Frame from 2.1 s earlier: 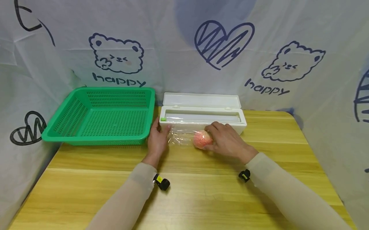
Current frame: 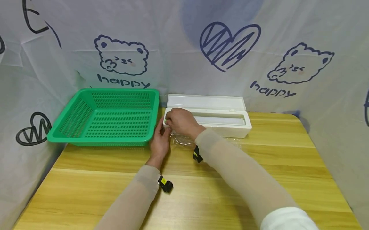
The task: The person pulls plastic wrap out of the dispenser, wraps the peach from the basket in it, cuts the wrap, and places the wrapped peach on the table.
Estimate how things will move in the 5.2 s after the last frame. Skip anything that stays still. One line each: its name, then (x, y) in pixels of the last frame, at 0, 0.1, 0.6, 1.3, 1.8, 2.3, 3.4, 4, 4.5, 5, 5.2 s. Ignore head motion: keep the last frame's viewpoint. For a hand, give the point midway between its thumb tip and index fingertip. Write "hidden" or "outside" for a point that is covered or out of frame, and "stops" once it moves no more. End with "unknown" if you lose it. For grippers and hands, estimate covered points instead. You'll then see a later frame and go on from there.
small green slide cutter: (166, 121) (166, 122) (168, 121) (168, 121) (169, 121) (170, 121) (171, 121) (176, 122) (179, 122) (184, 122) (185, 122)
right hand: (166, 121) (166, 121) (168, 121) (168, 121) (169, 122) (170, 122) (171, 121) (176, 122) (179, 122) (183, 122) (184, 122)

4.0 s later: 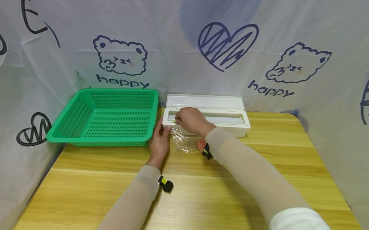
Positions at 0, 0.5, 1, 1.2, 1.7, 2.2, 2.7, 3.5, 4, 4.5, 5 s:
small green slide cutter: (175, 121) (179, 122) (183, 121) (184, 122) (193, 122) (202, 122) (208, 122) (229, 123) (243, 124) stops
right hand: (175, 122) (178, 122) (182, 122) (183, 122) (192, 122) (200, 122) (206, 123) (226, 124) (239, 126) (243, 124) (243, 124)

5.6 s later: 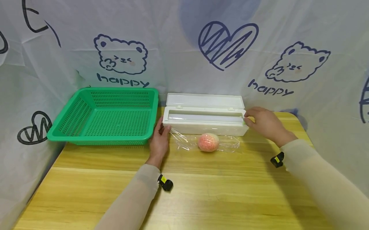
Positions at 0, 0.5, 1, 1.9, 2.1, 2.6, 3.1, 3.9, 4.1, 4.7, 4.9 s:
pink and yellow peach: (208, 142) (208, 142) (208, 143) (207, 152) (206, 154) (209, 164) (207, 157) (203, 156) (203, 155) (198, 156) (195, 156)
clear plastic wrap sheet: (205, 141) (205, 141) (196, 142) (195, 149) (197, 151) (220, 167) (218, 162) (216, 160) (216, 160) (214, 152) (211, 149)
left hand: (165, 120) (165, 120) (164, 122) (164, 131) (183, 141) (205, 162) (207, 153) (201, 147) (201, 153) (196, 156) (194, 156)
right hand: (240, 118) (216, 132) (206, 143) (204, 151) (203, 153) (200, 158) (205, 147) (202, 151) (203, 150) (221, 132) (229, 134)

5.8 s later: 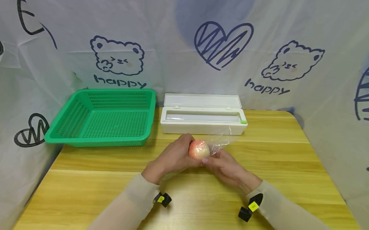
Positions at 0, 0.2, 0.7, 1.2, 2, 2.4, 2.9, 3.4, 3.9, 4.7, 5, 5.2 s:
pink and yellow peach: (199, 151) (199, 151) (198, 151) (195, 153) (202, 156) (202, 156) (204, 158) (207, 162) (208, 161) (202, 146) stops
clear plastic wrap sheet: (212, 146) (213, 145) (213, 143) (209, 146) (210, 152) (211, 152) (213, 149) (212, 155) (211, 159) (203, 147) stops
left hand: (197, 152) (197, 152) (196, 152) (195, 151) (203, 156) (203, 155) (202, 156) (203, 160) (202, 160) (194, 144) (199, 145) (198, 145)
right hand: (199, 152) (199, 151) (210, 135) (220, 127) (213, 133) (215, 131) (222, 119) (211, 128) (201, 142) (208, 124) (205, 127) (204, 126)

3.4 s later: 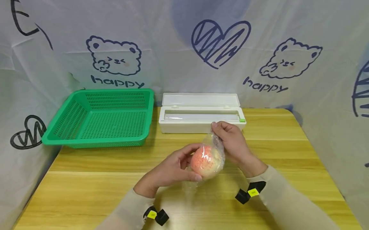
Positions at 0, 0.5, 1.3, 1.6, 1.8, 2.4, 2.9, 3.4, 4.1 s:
pink and yellow peach: (205, 162) (207, 161) (200, 145) (202, 145) (200, 144) (198, 146) (201, 149) (200, 142) (200, 149)
clear plastic wrap sheet: (210, 155) (210, 158) (201, 146) (201, 149) (200, 147) (198, 146) (201, 150) (199, 155) (190, 162)
left hand: (202, 159) (201, 159) (193, 143) (198, 145) (196, 144) (197, 145) (200, 147) (198, 142) (196, 146)
right hand: (210, 127) (200, 141) (206, 123) (203, 127) (203, 125) (196, 129) (198, 132) (200, 125) (195, 146)

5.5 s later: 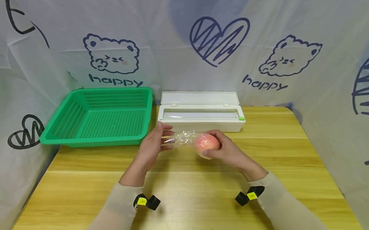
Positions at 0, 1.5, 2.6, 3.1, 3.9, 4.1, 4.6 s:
pink and yellow peach: (206, 146) (202, 155) (197, 160) (199, 165) (203, 165) stops
clear plastic wrap sheet: (188, 139) (204, 140) (206, 143) (209, 150) (205, 161) (204, 162) (204, 164)
left hand: (167, 125) (189, 144) (194, 153) (197, 156) (197, 161) stops
right hand: (201, 142) (198, 151) (215, 127) (208, 127) (198, 141) (193, 145) (192, 150)

